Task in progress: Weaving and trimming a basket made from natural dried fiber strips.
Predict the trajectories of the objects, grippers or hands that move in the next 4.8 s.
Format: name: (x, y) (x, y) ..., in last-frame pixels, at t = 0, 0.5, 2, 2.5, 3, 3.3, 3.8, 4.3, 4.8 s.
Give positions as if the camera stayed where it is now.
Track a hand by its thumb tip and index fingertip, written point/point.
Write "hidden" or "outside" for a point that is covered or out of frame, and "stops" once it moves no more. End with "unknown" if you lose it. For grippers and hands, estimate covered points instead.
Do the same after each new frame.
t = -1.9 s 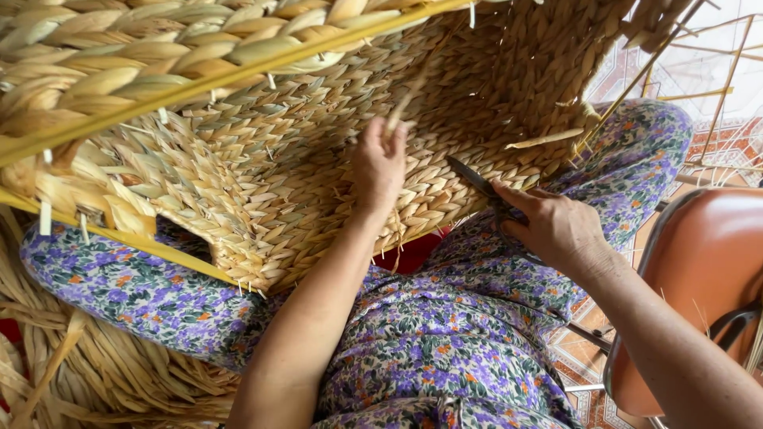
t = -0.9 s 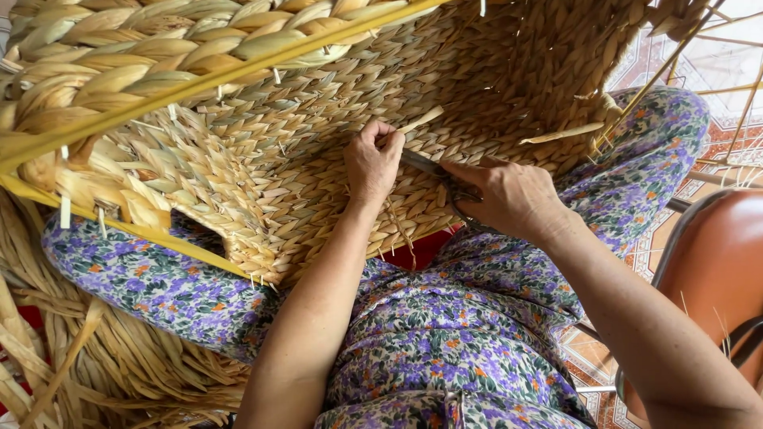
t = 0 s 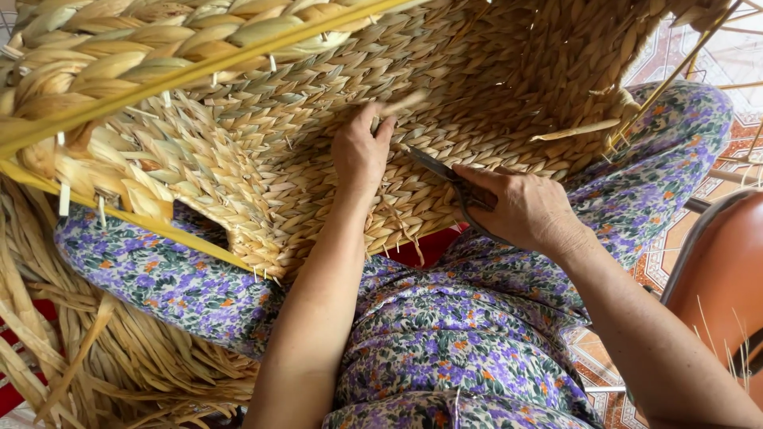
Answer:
dark metal scissors: (459, 182) (444, 159) (456, 162) (455, 158) (464, 139) (456, 149) (464, 139) (468, 138) (452, 168)
long pale fiber offcut: (402, 104) (389, 93) (400, 120) (404, 118) (385, 94) (380, 128) (388, 126) (395, 123) (392, 117)
left hand: (393, 117)/(379, 109) (385, 114)/(370, 118) (396, 126)/(384, 123) (396, 125)/(386, 124) (383, 110)/(377, 122) (365, 133)/(359, 135) (368, 119)/(335, 109) (394, 133)/(381, 126) (388, 128)/(379, 120)
right hand: (466, 210)/(458, 163) (448, 186)/(442, 140) (459, 188)/(454, 145) (455, 186)/(454, 140) (474, 172)/(467, 128) (470, 177)/(459, 131) (463, 170)/(468, 128) (466, 168)/(479, 129) (463, 198)/(459, 152)

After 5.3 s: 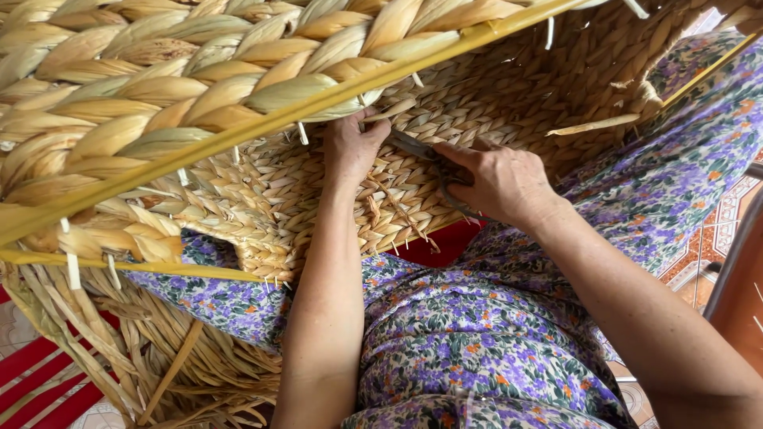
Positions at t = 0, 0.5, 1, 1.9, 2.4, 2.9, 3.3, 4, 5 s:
woven fiber basket: (358, 110) (357, 112) (352, 116) (346, 113) (350, 116) (346, 115) (351, 117) (345, 121) (345, 119)
dark metal scissors: (438, 160) (457, 166) (438, 165) (441, 161) (439, 168) (416, 172) (390, 171) (377, 178) (363, 188)
long pale fiber offcut: (391, 111) (359, 116) (386, 131) (388, 114) (361, 147) (328, 134) (328, 146) (268, 161) (315, 167)
left hand: (388, 124)/(377, 120) (356, 135)/(347, 134) (380, 137)/(372, 140) (375, 123)/(365, 115) (349, 153)/(335, 138) (325, 152)/(315, 149) (324, 151)/(319, 150) (270, 167)/(272, 155) (305, 181)/(304, 177)
right hand: (447, 192)/(436, 140) (459, 201)/(454, 145) (449, 198)/(437, 147) (449, 191)/(445, 148) (447, 196)/(440, 151) (426, 200)/(413, 154) (405, 197)/(388, 152) (390, 202)/(377, 159) (376, 209)/(359, 173)

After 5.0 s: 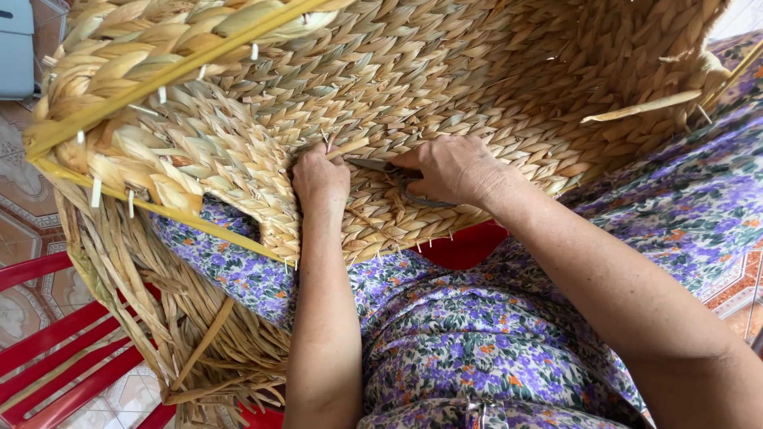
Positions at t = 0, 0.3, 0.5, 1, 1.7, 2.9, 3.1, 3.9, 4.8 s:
dark metal scissors: (393, 170) (390, 173) (384, 171) (385, 178) (377, 186) (380, 176) (380, 178) (364, 184) (383, 189)
long pale fiber offcut: (348, 148) (351, 155) (353, 154) (352, 147) (350, 171) (348, 157) (350, 166) (335, 143) hidden
left hand: (337, 160)/(336, 157) (340, 167)/(340, 164) (340, 168)/(340, 163) (316, 143)/(316, 150) (320, 163)/(316, 163) (317, 159)/(308, 163) (320, 175)/(312, 169) (305, 153)/(292, 148) (219, 192)/(125, 154)
right hand: (405, 192)/(391, 156) (395, 194)/(391, 165) (393, 183)/(408, 172) (405, 202)/(387, 167) (384, 211)/(368, 169) (390, 200)/(370, 159) (386, 206)/(369, 163) (386, 209)/(359, 169) (406, 214)/(372, 169)

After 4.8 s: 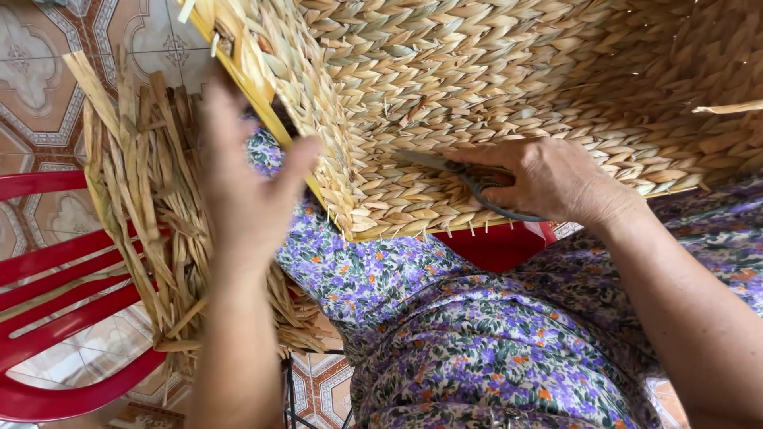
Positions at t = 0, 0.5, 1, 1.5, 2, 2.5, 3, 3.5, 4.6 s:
woven fiber basket: (471, 83) (462, 77) (464, 75) (470, 73) (468, 75) (461, 75) (459, 72) (458, 70) (468, 69)
dark metal scissors: (457, 169) (450, 173) (453, 171) (451, 169) (450, 171) (444, 170) (443, 168) (435, 171) (438, 211)
left hand: (310, 135)/(227, 75) (300, 121)/(256, 86) (296, 116)/(254, 82) (293, 115)/(253, 79) (384, 133)/(391, 115) (379, 132)/(377, 128) (380, 129)/(378, 127) (380, 131)/(377, 133) (372, 155)/(378, 160)
right hand: (475, 199)/(449, 146) (473, 202)/(445, 161) (474, 202)/(446, 156) (465, 198)/(445, 154) (470, 203)/(444, 158) (463, 200)/(442, 160) (458, 197)/(438, 158) (447, 200)/(426, 154) (461, 251)/(442, 193)

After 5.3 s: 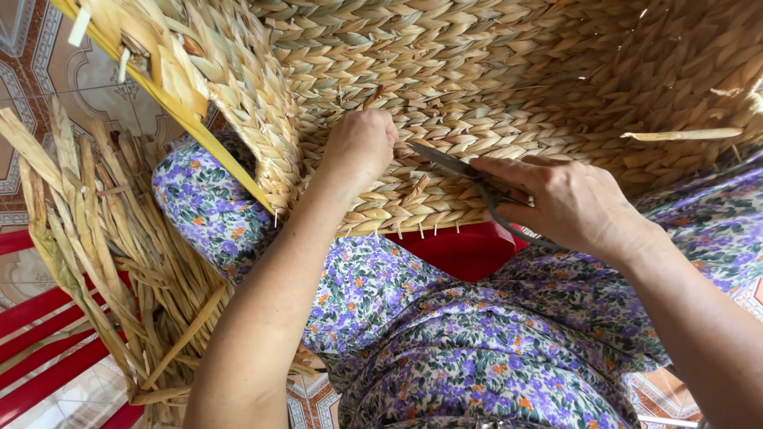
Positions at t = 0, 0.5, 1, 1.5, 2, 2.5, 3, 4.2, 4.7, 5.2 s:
woven fiber basket: (417, 81) (418, 82) (419, 83) (419, 75) (422, 75) (427, 76) (427, 75) (418, 70) (431, 74) (422, 78)
dark metal scissors: (477, 178) (466, 183) (465, 184) (451, 182) (465, 187) (485, 183) (466, 189) (522, 205) (462, 225) (516, 208)
small bunch of fiber trimmings: hidden hidden hidden hidden hidden (400, 157) (398, 151) (416, 169) (387, 159) (421, 159)
left hand: (384, 139)/(390, 148) (400, 148)/(397, 148) (395, 152)/(395, 156) (399, 154)/(395, 154) (395, 153)/(394, 157) (392, 157)/(389, 156) (395, 148)/(394, 150) (419, 165)/(408, 166) (420, 173)/(417, 171) (426, 164)/(416, 166)
right hand: (492, 217)/(478, 153) (485, 217)/(463, 167) (482, 217)/(462, 171) (460, 214)/(446, 162) (477, 214)/(467, 166) (495, 225)/(487, 162) (478, 223)/(462, 167) (529, 253)/(530, 189) (481, 271)/(466, 205) (522, 261)/(527, 190)

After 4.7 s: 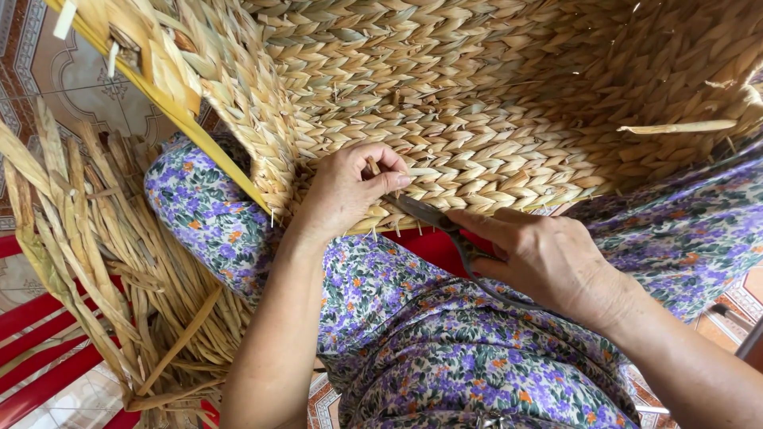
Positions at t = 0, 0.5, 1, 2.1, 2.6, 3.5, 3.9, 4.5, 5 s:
woven fiber basket: (411, 81) (403, 85) (409, 86) (422, 84) (421, 77) (428, 72) (433, 65) (412, 80) (421, 77)
dark metal scissors: (451, 226) (502, 206) (499, 226) (562, 243) (597, 225) (542, 205) (575, 229) (647, 232) (602, 206)
small bunch of fiber trimmings: (373, 166) (408, 164) (393, 124) (449, 102) (509, 128) (488, 116) (434, 71) (540, 112) (399, 61)
left hand: (407, 178)/(403, 176) (413, 169)/(403, 171) (394, 124)/(391, 132) (493, 119)/(488, 120) (503, 156)/(505, 152) (506, 144)/(500, 137) (476, 76)/(471, 76) (550, 124)/(548, 116) (424, 57)/(417, 65)
right hand: (472, 270)/(454, 206) (511, 258)/(512, 188) (517, 268)/(506, 209) (586, 292)/(584, 233) (603, 275)/(611, 218) (547, 246)/(552, 187) (580, 287)/(584, 215) (645, 306)/(678, 235) (601, 269)/(627, 203)

